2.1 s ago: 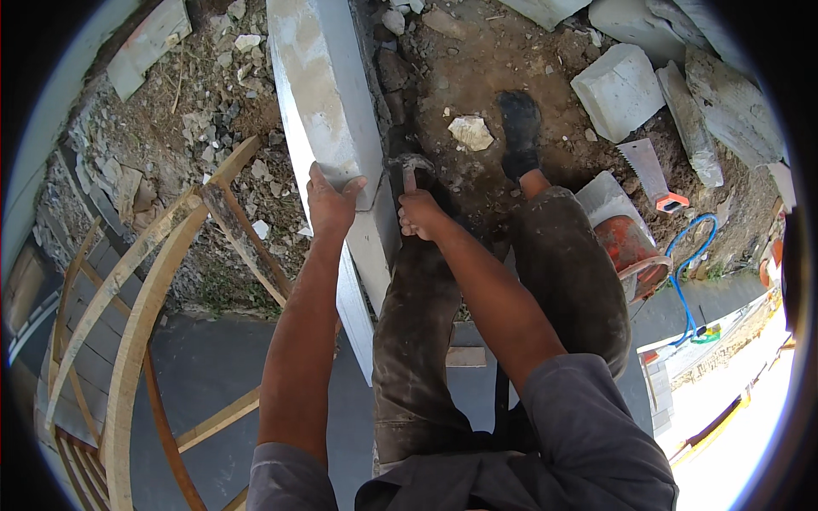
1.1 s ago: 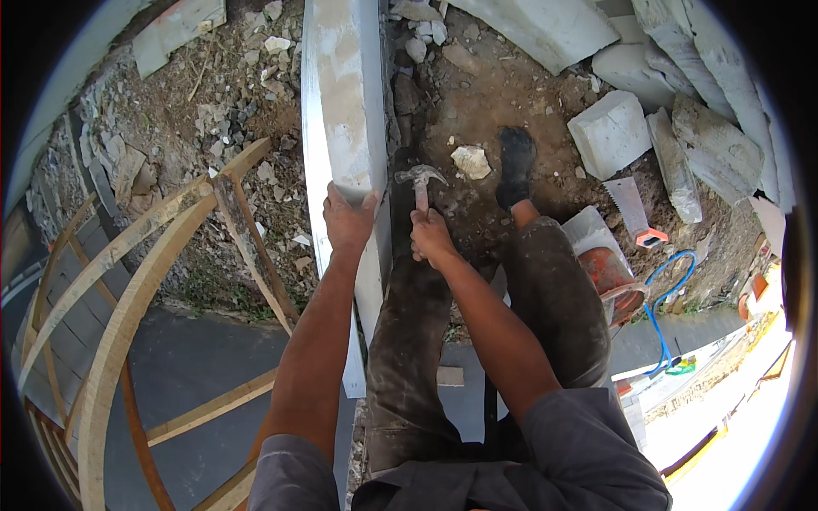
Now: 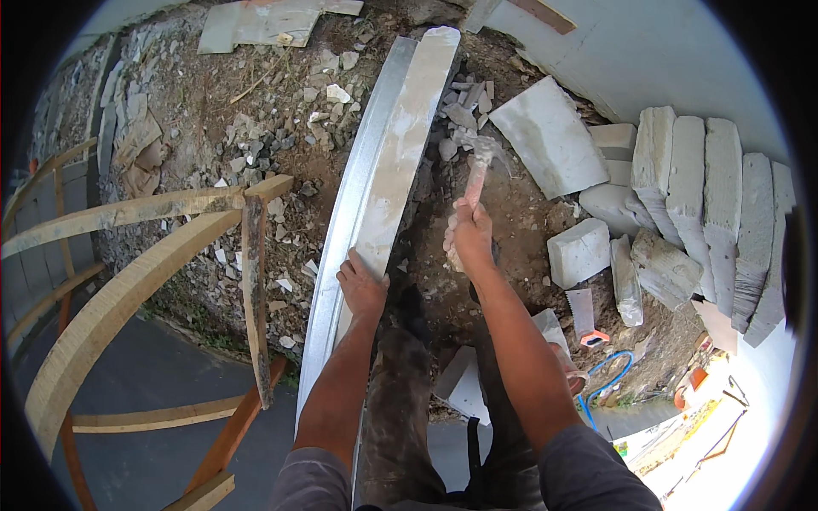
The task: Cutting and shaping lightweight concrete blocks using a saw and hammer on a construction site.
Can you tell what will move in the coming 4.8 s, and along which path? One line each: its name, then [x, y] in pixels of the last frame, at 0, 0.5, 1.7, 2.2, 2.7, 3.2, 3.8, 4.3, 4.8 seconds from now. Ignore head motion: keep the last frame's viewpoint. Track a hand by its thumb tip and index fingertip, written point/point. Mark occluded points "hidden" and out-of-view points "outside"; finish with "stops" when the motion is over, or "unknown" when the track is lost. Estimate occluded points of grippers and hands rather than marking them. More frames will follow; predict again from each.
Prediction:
claw hammer with wooden handle: [476, 183] [444, 203] [398, 293] [414, 294] [416, 279] [432, 158] [532, 314] [523, 323] [617, 311]
left hand: [385, 280]/[349, 251] [385, 281]/[347, 253] [381, 275]/[341, 247] [374, 296]/[336, 271] [379, 281]/[343, 257] [385, 284]/[351, 264] [391, 287]/[352, 269] [436, 434]/[413, 418] [456, 447]/[443, 431]
right hand: [456, 201]/[455, 205] [430, 214]/[427, 216] [382, 304]/[382, 310] [394, 305]/[395, 310] [401, 294]/[402, 299] [443, 193]/[454, 183] [531, 329]/[538, 316] [541, 333]/[548, 316] [617, 306]/[626, 295]

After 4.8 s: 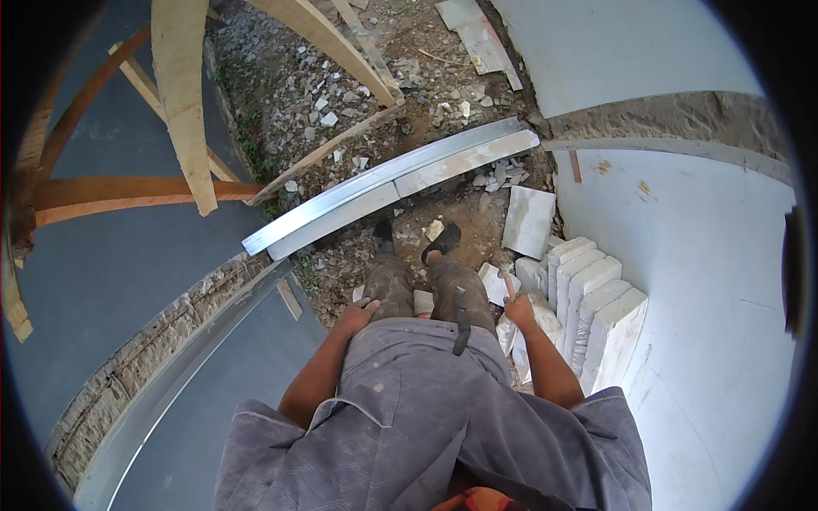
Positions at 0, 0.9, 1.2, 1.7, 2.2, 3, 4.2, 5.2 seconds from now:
claw hammer with wooden handle: [509, 286] [514, 322] [611, 374] [608, 367] stops
left hand: [379, 299]/[366, 295] [319, 227]/[317, 225] [328, 215]/[325, 216] [375, 225]/[367, 217] [386, 214]/[378, 206] [395, 219]/[387, 208] [393, 166]/[389, 163] [516, 205]/[512, 194]
right hand: [506, 298]/[512, 301] [500, 324]/[503, 324] [587, 370]/[597, 374] [585, 363]/[594, 366] [468, 369]/[466, 369] [459, 352]/[457, 348] [439, 335]/[431, 337] [414, 358]/[409, 354]

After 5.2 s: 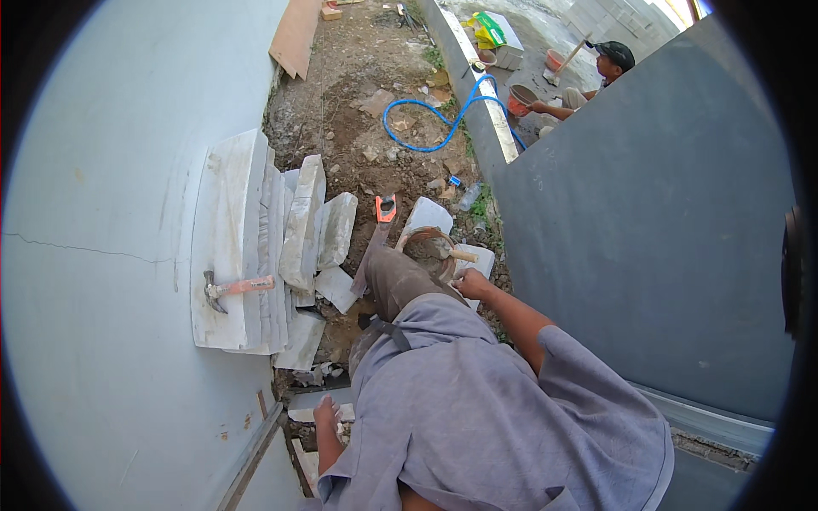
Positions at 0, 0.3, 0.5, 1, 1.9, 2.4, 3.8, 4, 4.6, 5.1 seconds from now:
black and yellow tape measure: [478, 68] [478, 68] [478, 68] [478, 68] [488, 76] [375, 167] [392, 434] [370, 441] [359, 457] [386, 450]
left hand: [328, 392]/[327, 392] [317, 363]/[318, 361] [331, 361]/[333, 360] [365, 319]/[367, 323] [396, 202]/[392, 216] [368, 198]/[381, 193] [389, 419]/[382, 409] [370, 428]/[364, 416] [352, 437]/[351, 427] [377, 420]/[380, 425]
right hand: [454, 283]/[456, 282] [486, 276]/[488, 276] [474, 227]/[478, 229] [460, 120]/[463, 119] [489, 83]/[491, 77] [399, 186]/[368, 179] [194, 206]/[184, 200] [234, 375]/[219, 379] [347, 434]/[346, 432] [374, 426]/[372, 423]

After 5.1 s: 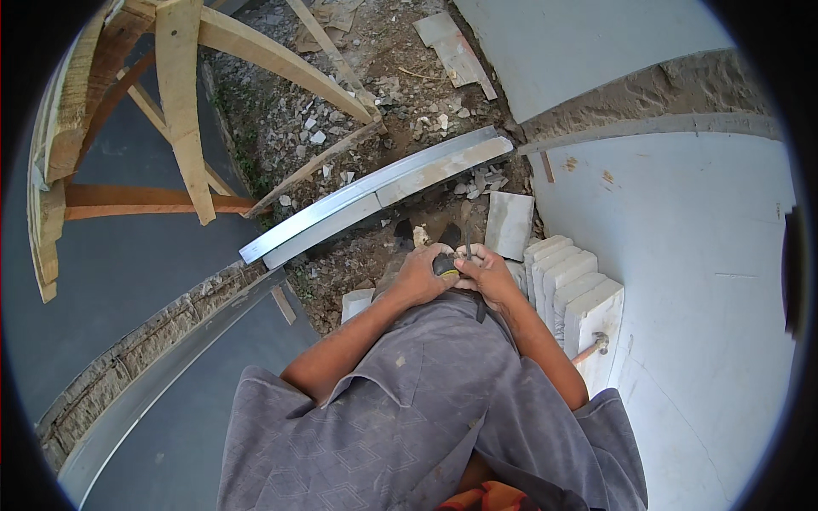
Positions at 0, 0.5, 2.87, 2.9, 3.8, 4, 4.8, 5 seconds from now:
black and yellow tape measure: [446, 266] [415, 261] [366, 215] [372, 216] [485, 163] [488, 163] [420, 223] [395, 248]
left hand: [456, 277]/[445, 252] [429, 271]/[423, 258] [379, 209]/[376, 213] [384, 206]/[381, 212] [491, 153]/[488, 154] [496, 153]/[493, 155] [433, 204]/[431, 215] [407, 229]/[406, 239]
right hand: [456, 261]/[455, 256] [473, 243]/[479, 245] [441, 285]/[458, 280] [441, 286]/[458, 281] [456, 287]/[472, 284] [462, 286]/[477, 284] [447, 276]/[460, 273] [434, 276]/[446, 276]

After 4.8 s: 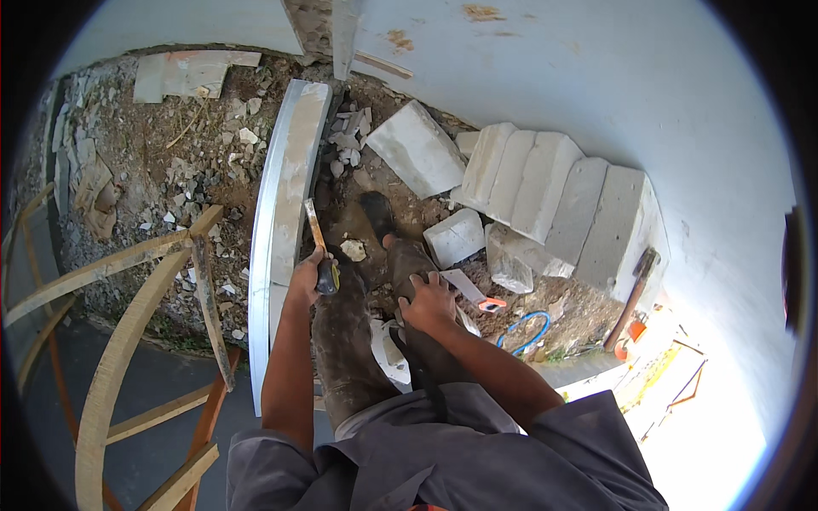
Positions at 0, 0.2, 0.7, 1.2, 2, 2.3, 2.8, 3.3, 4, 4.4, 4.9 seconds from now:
claw hammer with wooden handle: [633, 298] [633, 298] [633, 298] [633, 298] [633, 298] [633, 298] [656, 267] [657, 277] stops
black and yellow tape measure: [327, 276] [336, 328] [342, 357] [349, 358] [335, 372] [459, 332] [568, 334] [559, 291] [588, 278] [589, 280] [546, 383]
small white concrete block offcut: [454, 238] [454, 238] [453, 230] [462, 235] [594, 221] [575, 187] [575, 187] [616, 218] [638, 247] stops
left hand: [317, 243]/[328, 254] [323, 297]/[334, 306] [312, 335]/[329, 340] [324, 338]/[341, 342] [329, 326]/[338, 333] [477, 270]/[475, 275] [593, 286]/[578, 293] [588, 267]/[572, 262] [600, 269]/[594, 259] [597, 269]/[591, 251] [573, 351]/[546, 348]
right hand: [404, 301]/[415, 277] [394, 310]/[406, 290] [427, 256]/[419, 235] [445, 247]/[433, 240] [662, 272]/[655, 247] [636, 259]/[641, 250] [644, 272]/[648, 265] [640, 292]/[650, 277] [633, 270]/[637, 261] [638, 272]/[636, 265] [592, 347]/[591, 339]

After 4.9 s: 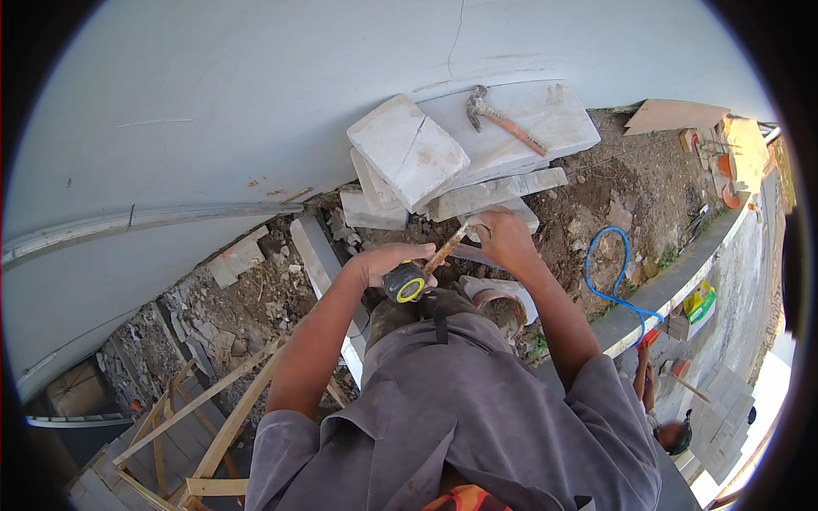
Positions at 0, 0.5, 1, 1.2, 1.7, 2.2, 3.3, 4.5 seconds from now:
black and yellow tape measure: [405, 282] [497, 208] [530, 120] stops
small white concrete block offcut: [408, 151] [408, 151] [399, 155] [404, 160] [405, 153] [388, 164] [415, 143] [363, 191]
hand saw with orange handle: [473, 254] [473, 254] [473, 254] [473, 254] [499, 267] [455, 281] [513, 212] [385, 212]
left hand: [429, 248]/[438, 260] [448, 211]/[450, 211] [398, 154]/[335, 150] [391, 160]/[333, 153] [397, 150]/[344, 145] [460, 297]/[456, 273] [390, 130]/[360, 129] [318, 184]/[299, 193]
right hand: [476, 231]/[476, 225] [475, 224]/[502, 181] [519, 210]/[519, 213] [459, 269]/[463, 252] [479, 265]/[475, 261] [475, 288]/[477, 263] [568, 334]/[576, 335] [472, 293]/[478, 265]

